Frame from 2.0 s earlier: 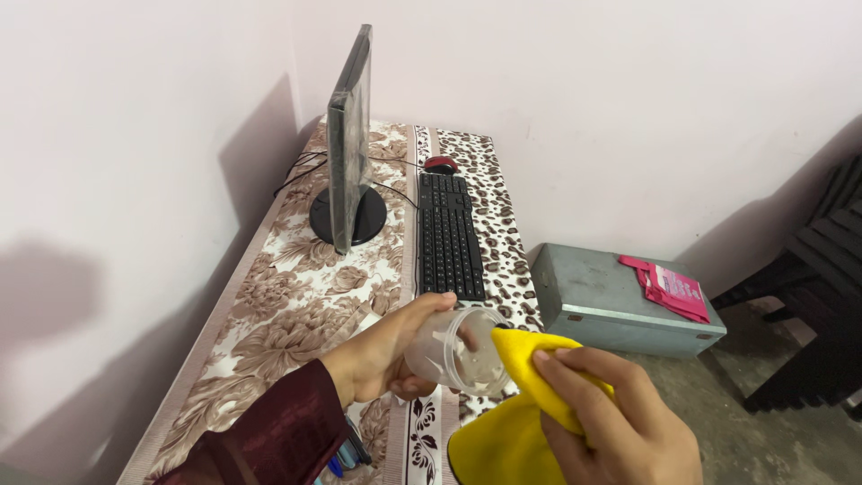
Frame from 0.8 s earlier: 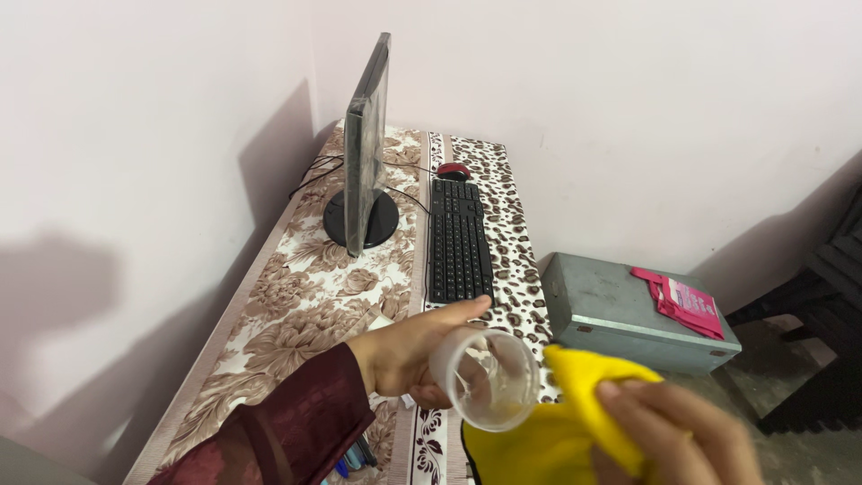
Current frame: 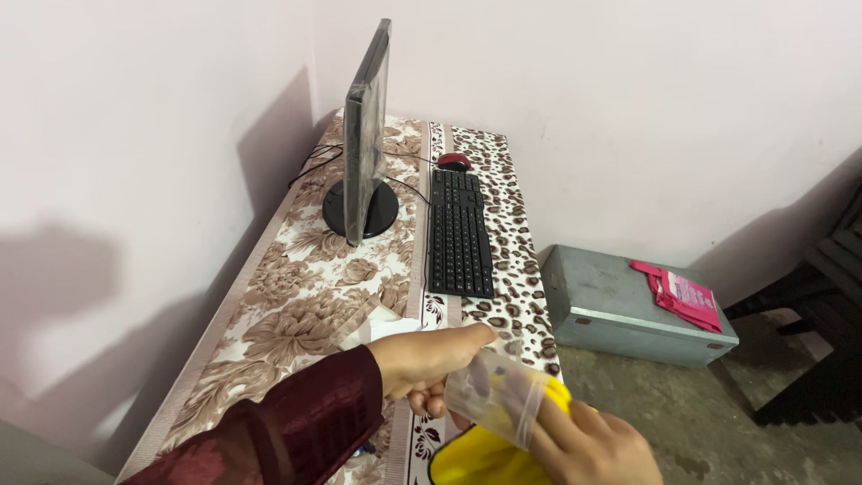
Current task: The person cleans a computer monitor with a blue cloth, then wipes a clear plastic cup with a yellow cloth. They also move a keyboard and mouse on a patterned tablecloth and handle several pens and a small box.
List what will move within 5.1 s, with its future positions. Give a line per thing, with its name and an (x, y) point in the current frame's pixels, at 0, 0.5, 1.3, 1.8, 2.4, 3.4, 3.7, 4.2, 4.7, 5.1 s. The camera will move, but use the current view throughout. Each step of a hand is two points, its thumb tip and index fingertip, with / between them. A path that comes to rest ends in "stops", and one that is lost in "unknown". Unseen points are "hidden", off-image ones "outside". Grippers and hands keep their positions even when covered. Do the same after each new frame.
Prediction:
clear plastic cup: (496, 396) (522, 405) (521, 421) (511, 390) (509, 364) (514, 363) (522, 359) (540, 334) (511, 317) (511, 313)
yellow cloth: (490, 455) (492, 465) (472, 468) (483, 476) (496, 440) (491, 454) (504, 448) (557, 421) (504, 444) (520, 422)
left hand: (488, 340)/(483, 399) (502, 337)/(499, 404) (513, 350)/(499, 405) (511, 333)/(505, 369) (497, 314)/(515, 320) (501, 317)/(507, 338) (511, 326)/(524, 323) (510, 329)/(516, 331) (505, 310)/(509, 299) (512, 317)/(487, 300)
right hand: (538, 437)/(508, 391) (542, 436)/(524, 381) (535, 450)/(517, 409) (517, 433)/(503, 401) (541, 403)/(570, 379) (532, 394)/(514, 376) (562, 385)/(539, 366) (617, 375)/(626, 347) (544, 403)/(539, 379) (592, 382)/(612, 349)

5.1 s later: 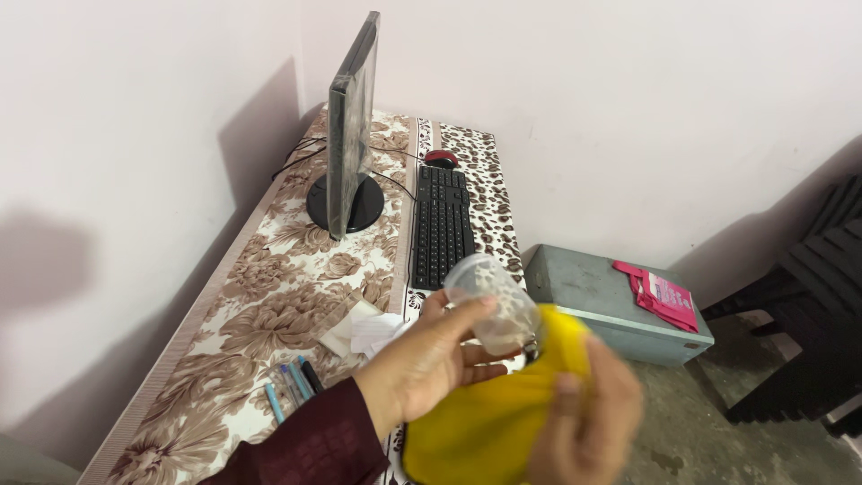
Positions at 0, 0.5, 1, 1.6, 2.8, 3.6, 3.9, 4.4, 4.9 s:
clear plastic cup: (492, 304) (504, 313) (492, 297) (531, 312) (524, 321) (516, 311) (521, 324) (520, 325) (523, 333)
yellow cloth: (498, 411) (487, 424) (529, 414) (502, 428) (506, 427) (518, 421) (509, 408) (483, 427) (484, 430)
left hand: (493, 307)/(469, 293) (513, 328)/(475, 297) (498, 310)/(468, 280) (541, 359)/(505, 292) (527, 353)/(488, 277) (520, 340)/(468, 266) (535, 362)/(512, 276) (526, 365)/(512, 277) (526, 370)/(510, 281)
right hand: (569, 371)/(588, 339) (557, 349)/(569, 307) (633, 361)/(632, 328) (611, 329)/(600, 288) (610, 354)/(586, 333) (624, 352)/(595, 327) (554, 341)/(571, 296) (570, 333)/(587, 287) (584, 335)/(591, 291)

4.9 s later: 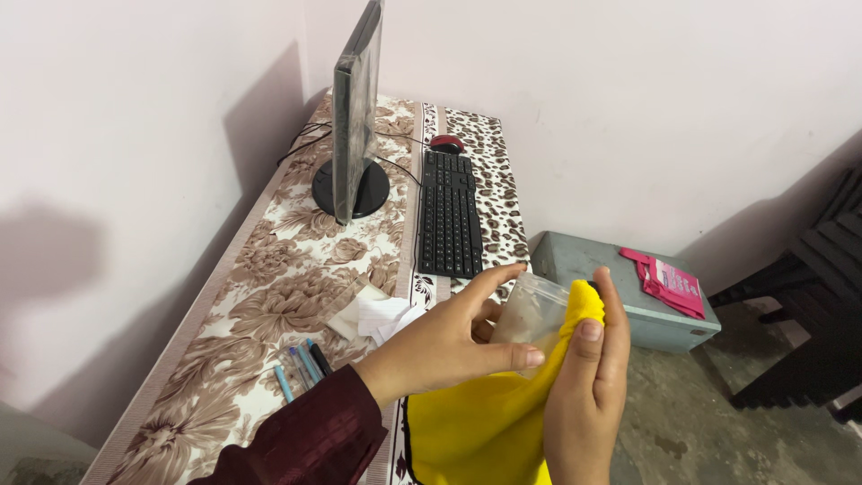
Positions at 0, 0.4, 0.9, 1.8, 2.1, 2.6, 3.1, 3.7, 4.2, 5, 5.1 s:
clear plastic cup: (532, 321) (535, 329) (538, 333) (517, 315) (512, 317) (506, 309) (499, 315) (492, 296) (495, 301) (496, 312) (502, 315)
yellow cloth: (492, 418) (488, 422) (489, 424) (530, 407) (516, 412) (525, 404) (510, 407) (524, 403) (512, 411) (553, 401) (532, 408)
left hand: (536, 358)/(518, 269) (534, 364)/(521, 277) (536, 366)/(523, 278) (504, 322)/(493, 281) (520, 304)/(518, 286) (501, 271)/(521, 296) (489, 273)/(514, 281) (466, 254)/(499, 272) (464, 260)/(496, 263) (506, 285)/(496, 269) (505, 282)/(514, 278)
right hand: (594, 323)/(602, 278) (605, 323)/(598, 283) (611, 326)/(602, 287) (645, 341)/(644, 328) (555, 335)/(578, 317) (549, 344)/(573, 318) (529, 347)/(545, 318) (564, 331)/(586, 307) (529, 344)/(543, 312) (629, 318)/(633, 300) (589, 329)/(584, 313)

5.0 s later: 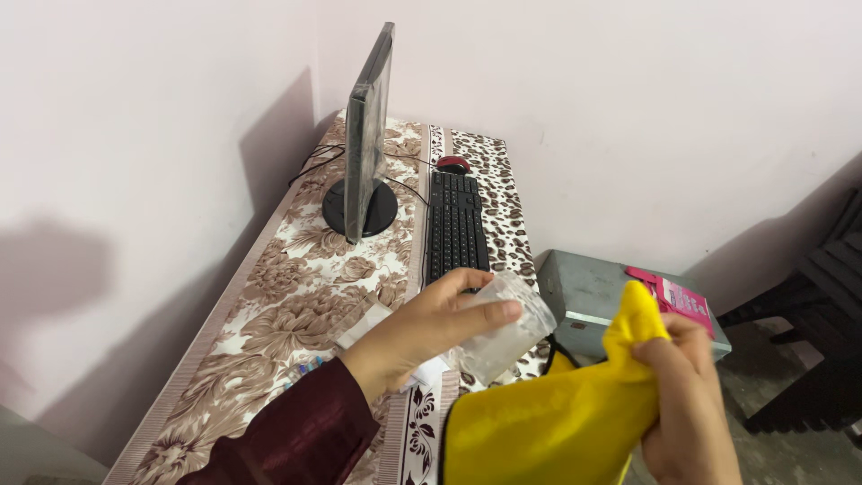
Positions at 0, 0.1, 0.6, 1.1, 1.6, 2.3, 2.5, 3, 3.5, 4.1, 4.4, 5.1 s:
clear plastic cup: (502, 327) (508, 330) (539, 347) (505, 292) (485, 324) (496, 348) (490, 351) (482, 375) (489, 368) (490, 336) (491, 345) (496, 328)
yellow cloth: (559, 418) (538, 425) (498, 439) (520, 429) (597, 403) (522, 436) (495, 414) (471, 460) (493, 440) (467, 427) (467, 432) (506, 406)
left hand: (511, 302)/(502, 285) (511, 298)/(520, 295) (537, 317)/(552, 298) (481, 254)/(528, 268) (489, 309)/(499, 275) (498, 264)/(506, 319) (492, 263)/(499, 317) (491, 285)/(497, 333) (506, 276)/(513, 334) (514, 272)/(492, 304) (504, 285)/(502, 307) (469, 274)/(511, 278)
right hand: (633, 335)/(638, 318) (594, 346)/(589, 330) (559, 349)/(549, 329) (551, 385)/(537, 341) (632, 341)/(601, 319) (518, 382)/(509, 336) (489, 403)/(487, 354) (475, 417)/(462, 366) (478, 349)/(466, 312) (485, 366)/(478, 338) (480, 361)/(473, 339) (471, 334)/(468, 315)

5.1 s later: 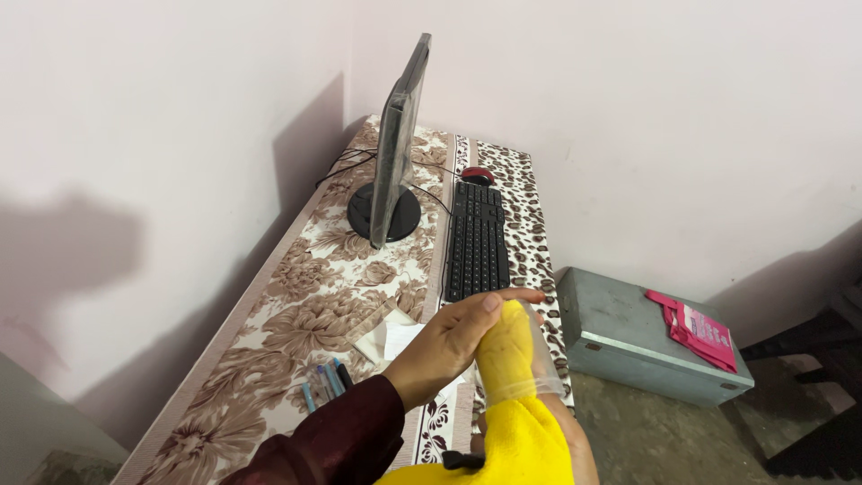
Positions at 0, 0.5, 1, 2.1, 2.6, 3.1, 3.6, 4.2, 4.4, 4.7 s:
clear plastic cup: (517, 353) (501, 352) (501, 354) (477, 330) (505, 309) (536, 332) (482, 280) (497, 282) (452, 250) (480, 257)
yellow cloth: (519, 431) (482, 436) (518, 429) (566, 365) (503, 405) (526, 430) (465, 400) (480, 374) (503, 368) (502, 312)
left hand: (494, 296)/(535, 303) (479, 254)/(508, 282) (484, 267)/(530, 313) (483, 240)/(498, 258) (500, 189)/(512, 227) (557, 229)/(551, 238) (470, 219)/(483, 202) (496, 252)/(486, 230) (441, 213)/(443, 219) (452, 216)/(464, 225)
right hand: (487, 354)/(485, 334) (478, 315)/(472, 303) (499, 341)/(487, 332) (590, 298)/(593, 272) (553, 267)/(552, 229) (598, 255)/(554, 252) (547, 291)/(504, 288) (593, 281)/(557, 269) (579, 274)/(580, 272) (547, 292)/(531, 273)

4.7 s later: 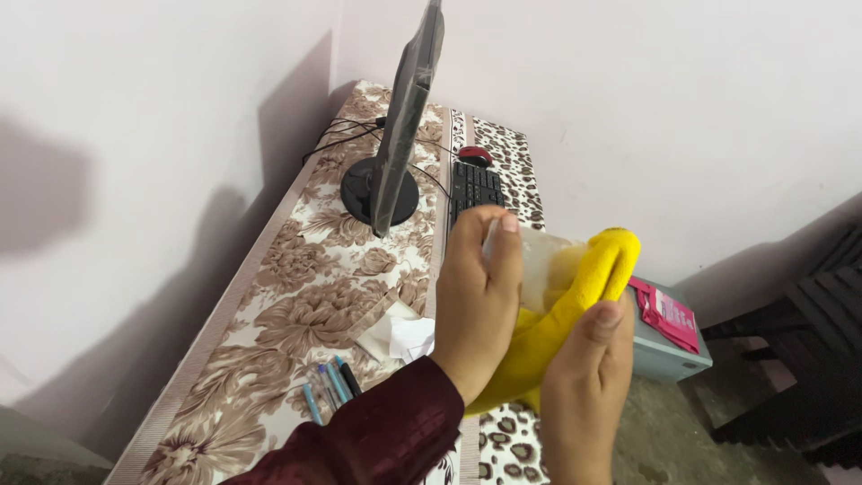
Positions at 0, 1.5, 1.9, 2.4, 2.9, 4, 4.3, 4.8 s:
clear plastic cup: (536, 269) (512, 290) (471, 257) (498, 285) (544, 281) (460, 270) (520, 272) (536, 263)
yellow cloth: (550, 326) (509, 367) (563, 386) (505, 378) (514, 400) (563, 397) (532, 377) (499, 397)
left hand: (511, 225)/(513, 231) (488, 225)/(501, 270) (446, 192)/(465, 245) (479, 219)/(489, 278) (551, 306)/(562, 230) (489, 232)/(457, 214) (560, 284)/(512, 184) (537, 201)/(560, 193)
right hand: (606, 310)/(579, 284) (497, 361)/(524, 324) (546, 336)/(612, 289) (482, 360)/(529, 307) (602, 283)/(566, 281) (579, 353)/(598, 300) (554, 327)/(591, 229) (533, 285)/(583, 212)

